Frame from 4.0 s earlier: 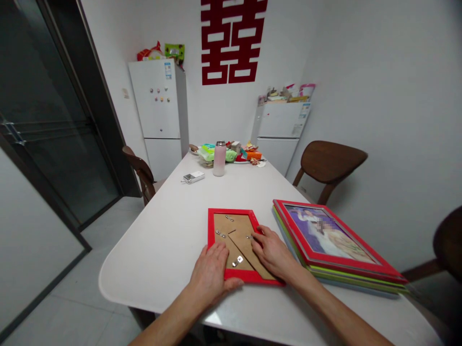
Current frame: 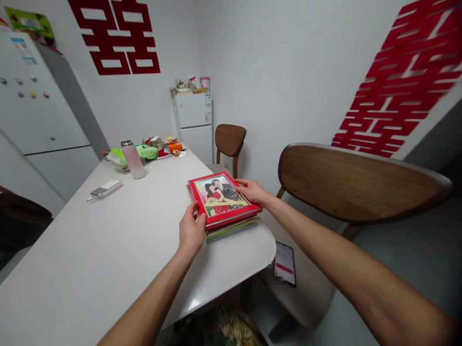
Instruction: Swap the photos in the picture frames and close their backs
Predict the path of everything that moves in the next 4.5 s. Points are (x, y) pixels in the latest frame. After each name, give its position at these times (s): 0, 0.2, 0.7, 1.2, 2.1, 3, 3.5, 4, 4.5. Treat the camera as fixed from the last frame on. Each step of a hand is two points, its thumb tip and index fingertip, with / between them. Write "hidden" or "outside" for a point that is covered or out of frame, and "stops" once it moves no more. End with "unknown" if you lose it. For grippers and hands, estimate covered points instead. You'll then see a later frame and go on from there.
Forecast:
red picture frame: (220, 196) (221, 198) (185, 198) (150, 203) (113, 215) (144, 225) (173, 292) (166, 290) (164, 278)
brown backing board: hidden hidden hidden hidden hidden hidden (171, 293) (166, 289) (164, 277)
photo of couple in red dress and dark suit: (220, 195) (221, 197) (185, 197) (150, 202) (116, 211) (145, 222) hidden hidden hidden
lime green picture frame: (230, 227) (230, 227) (188, 226) (161, 228) (125, 241) stops
left hand: (207, 212)/(201, 200) (209, 214)/(203, 202) (164, 210)/(168, 206) (126, 217)/(127, 214) (78, 184)/(116, 211) (137, 236)/(143, 230) outside/(176, 309) (195, 337)/(197, 304) (182, 324)/(180, 285)
right hand: (232, 187)/(229, 181) (235, 192)/(232, 192) (202, 203)/(198, 201) unknown

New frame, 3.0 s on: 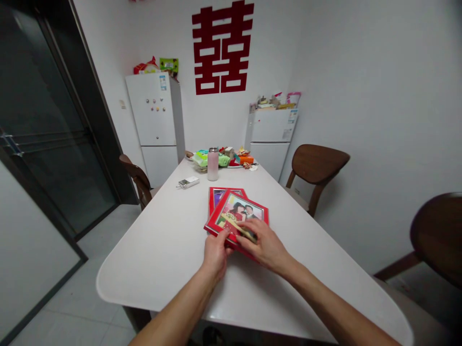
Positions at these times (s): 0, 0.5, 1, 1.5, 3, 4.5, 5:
red picture frame: (238, 219) (277, 292) (246, 287) (242, 275) (240, 275) (247, 280) (247, 276)
brown backing board: hidden (268, 290) (246, 285) (244, 271) (236, 273) (195, 260) (174, 263)
photo of couple in red dress and dark suit: (239, 217) hidden hidden hidden hidden (245, 280) (246, 275)
left hand: (232, 226)/(233, 223) (278, 338)/(292, 309) outside/(285, 320) (266, 328)/(263, 290) (213, 269)/(215, 244) (182, 243)/(183, 250) (163, 251)/(159, 243)
right hand: (239, 236)/(236, 225) (312, 249)/(306, 229) (268, 264)/(263, 243) (268, 268)/(258, 251) (220, 257)/(220, 260) (238, 252)/(235, 239) (269, 261)/(266, 241)

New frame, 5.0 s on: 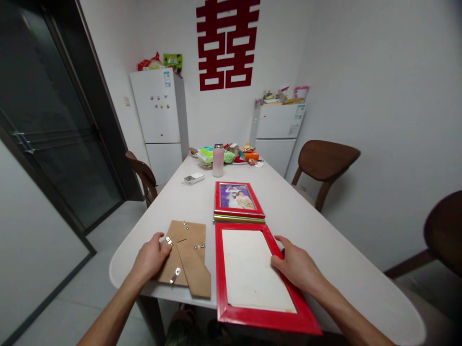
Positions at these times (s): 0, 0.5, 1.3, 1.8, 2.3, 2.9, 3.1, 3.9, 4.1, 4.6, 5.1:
brown backing board: (184, 255) (182, 249) (182, 249) (182, 249) (182, 249) (182, 249) (182, 249) (182, 249) (182, 253) (179, 256) (256, 261)
photo of couple in red dress and dark suit: (253, 268) (261, 262) (216, 260) (219, 261) (220, 250) (260, 256) (268, 268) (257, 268) (257, 268) (257, 268) hidden
left hand: (171, 244)/(167, 236) (289, 264)/(263, 224) (194, 251)/(189, 227) (195, 252)/(198, 234) (222, 296)/(232, 256) (231, 258)/(227, 236) (233, 273)/(234, 249) (241, 301)/(241, 270) (189, 299)/(190, 259) (175, 296)/(176, 258) (260, 317)/(246, 266)
right hand: (277, 255)/(273, 236) (278, 247)/(279, 224) (279, 248)/(276, 238) (270, 248)/(269, 236) (230, 238)/(224, 236) (273, 241)/(268, 228) (278, 247)/(272, 233) (267, 246)/(268, 238) (233, 255)/(231, 241) (199, 278)/(194, 248) (284, 295)/(273, 267)

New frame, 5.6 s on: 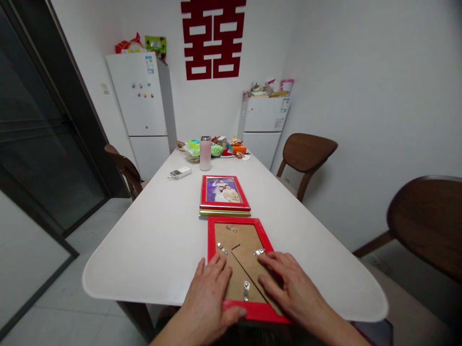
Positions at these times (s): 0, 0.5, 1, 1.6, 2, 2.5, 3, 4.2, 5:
red picture frame: (242, 261) (244, 263) (244, 260) (244, 261) (244, 263) (242, 262) (245, 262) (256, 257) (306, 223)
brown backing board: (242, 260) (245, 260) (246, 257) (243, 258) (242, 261) (236, 259) (243, 260) (272, 261) hidden
left hand: (244, 312)/(233, 269) (247, 327)/(233, 270) (246, 327)/(233, 272) (245, 329)/(234, 273) (245, 333)/(235, 273) (249, 331)/(234, 271) (245, 330)/(232, 274) (263, 307)/(274, 278) (286, 244)/(283, 228)
right hand: (264, 274)/(256, 259) (264, 252)/(262, 258) (255, 303)/(240, 299) (241, 295)/(242, 303) (236, 265)/(228, 264) (221, 251)/(218, 257) (232, 225)/(234, 229) (279, 223)/(272, 222) (316, 214)/(310, 217)

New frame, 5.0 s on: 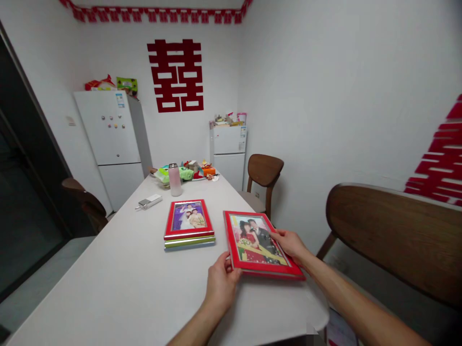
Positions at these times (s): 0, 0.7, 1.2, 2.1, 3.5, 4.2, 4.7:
red picture frame: (258, 242) (248, 245) stops
photo of couple in red dress and dark suit: (258, 241) (247, 245) stops
red picture frame: (188, 217) (188, 217) (187, 237) (194, 309) (191, 303) stops
brown backing board: hidden hidden hidden (177, 317) (178, 305) stops
purple wedding photo with cream back: (188, 216) (188, 216) (187, 236) hidden hidden hidden hidden
left hand: (241, 268)/(239, 251) (211, 253)/(208, 245) (179, 247)/(181, 246) outside/(215, 337) outside/(176, 317) outside/(178, 318) outside/(177, 316)
right hand: (268, 231)/(265, 235) (231, 227)/(231, 220) (188, 262)/(188, 257) (213, 283)/(207, 269) (173, 284)/(174, 290) (197, 320)/(182, 314) (195, 325)/(191, 296)

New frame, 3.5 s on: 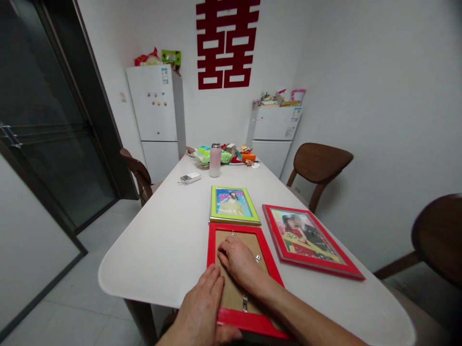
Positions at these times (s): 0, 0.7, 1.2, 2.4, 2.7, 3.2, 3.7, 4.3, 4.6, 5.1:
red picture frame: (242, 272) (244, 270) (245, 270) (246, 271) (254, 272) (248, 271) stops
brown backing board: (242, 270) (244, 269) (244, 269) (173, 261) (180, 261) (169, 257) stops
purple wedding photo with cream back: hidden hidden hidden (246, 270) (253, 270) (243, 254) (200, 263) (204, 263) (207, 255) (227, 250)
left hand: (235, 340)/(225, 278) (237, 337)/(228, 280) (237, 338)/(227, 278) (162, 253)/(161, 244) (180, 255)/(174, 234) (255, 297)/(264, 256) (178, 277)/(176, 253) (188, 286)/(191, 260) (205, 296)/(215, 260) (214, 256)/(212, 241)
right hand: (221, 251)/(221, 256) (250, 287)/(235, 278) (246, 291)/(241, 266) (274, 268)/(271, 247) (277, 261)/(277, 237) (268, 257)/(272, 234) (269, 261)/(268, 246) (234, 258)/(233, 243) (220, 245)/(212, 241) (248, 242)/(240, 234)

